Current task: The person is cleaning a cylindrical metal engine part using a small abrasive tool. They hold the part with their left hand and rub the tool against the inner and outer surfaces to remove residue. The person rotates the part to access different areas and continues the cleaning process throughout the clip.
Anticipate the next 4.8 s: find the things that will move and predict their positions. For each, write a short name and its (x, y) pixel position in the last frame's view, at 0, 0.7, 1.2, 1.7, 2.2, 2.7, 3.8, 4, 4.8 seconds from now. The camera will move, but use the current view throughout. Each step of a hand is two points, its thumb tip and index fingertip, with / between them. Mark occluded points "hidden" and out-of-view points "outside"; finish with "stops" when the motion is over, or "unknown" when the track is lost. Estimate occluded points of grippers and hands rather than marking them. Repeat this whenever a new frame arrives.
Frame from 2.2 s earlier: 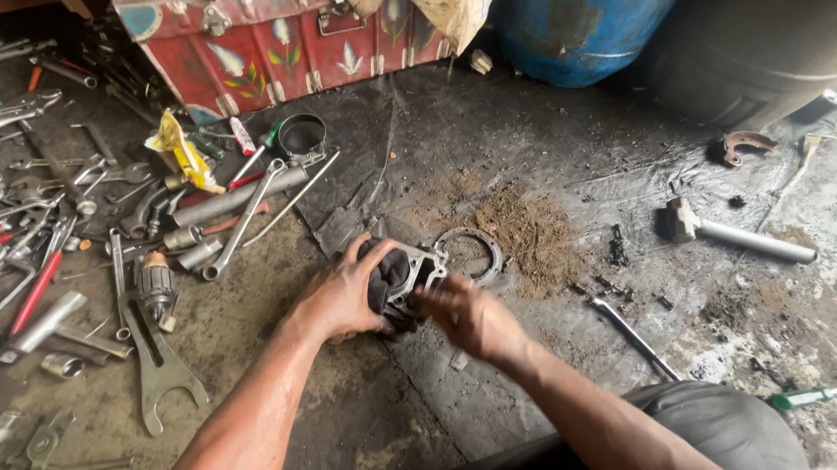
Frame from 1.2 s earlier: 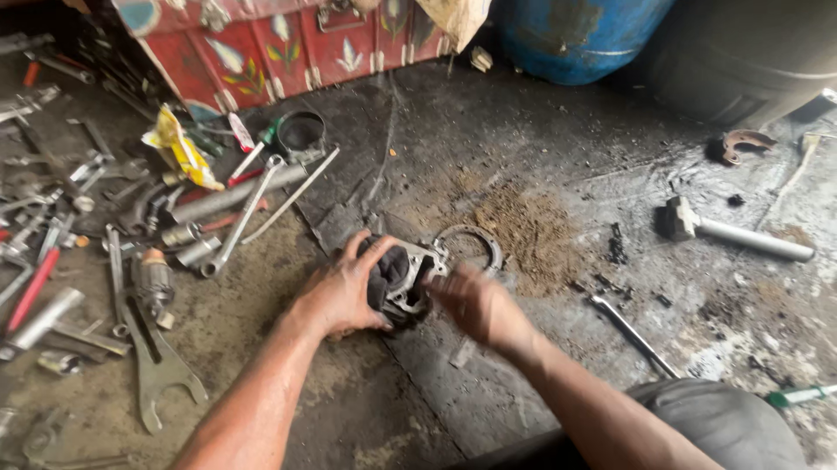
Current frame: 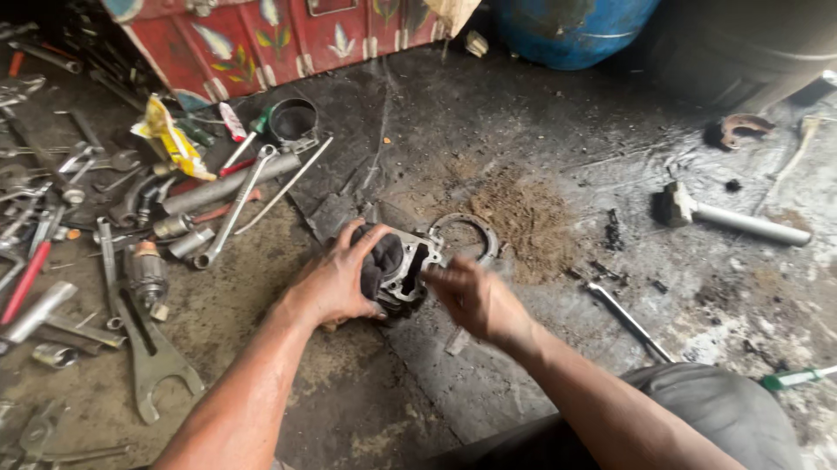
metal engine cylinder block: (398, 272) (396, 272) (400, 272) (398, 272) (398, 268) (386, 272) (378, 268) stops
small dark abrasive piece: (426, 275) (412, 292) (417, 285) (428, 261) (444, 247) (454, 253) (422, 267) (425, 261) (425, 261)
left hand: (380, 320)/(389, 229) (380, 319)/(391, 231) (381, 320)/(392, 230) (382, 319)/(391, 228) (440, 314)/(386, 224) (399, 333)/(398, 236) (406, 303)/(379, 223) stops
right hand: (437, 272)/(426, 274) (433, 265)/(433, 256) (428, 278)/(429, 278) (447, 264)/(436, 257) (459, 242)/(448, 245) (454, 251)/(456, 263) (424, 261)/(431, 276) (423, 259)/(429, 279) (424, 257)/(432, 273)

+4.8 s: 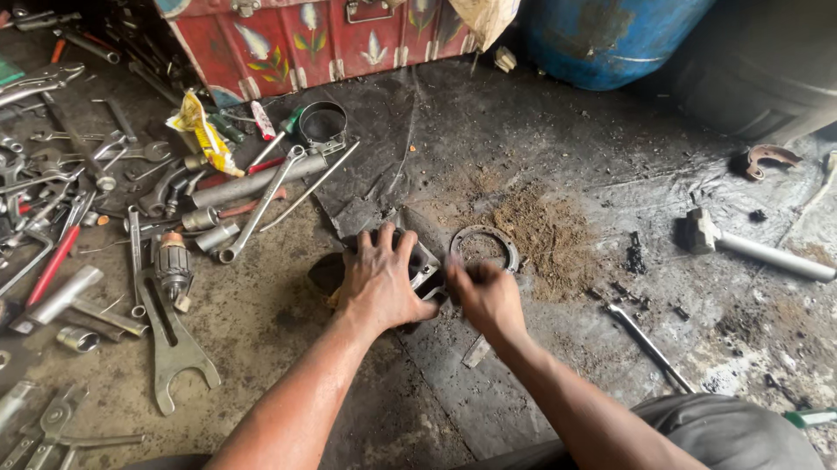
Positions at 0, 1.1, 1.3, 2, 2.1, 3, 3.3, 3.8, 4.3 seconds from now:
small dark abrasive piece: (450, 270) (444, 256) (446, 277) (445, 271) (439, 262) (442, 275) (443, 270) (445, 272) (441, 248)
right hand: (451, 266)/(456, 283) (446, 258)/(459, 267) (447, 274)/(459, 281) (447, 277)/(458, 276) (441, 269)/(451, 267) (443, 272)/(454, 285) (447, 267)/(455, 279) (444, 274)/(455, 280) (441, 250)/(454, 260)

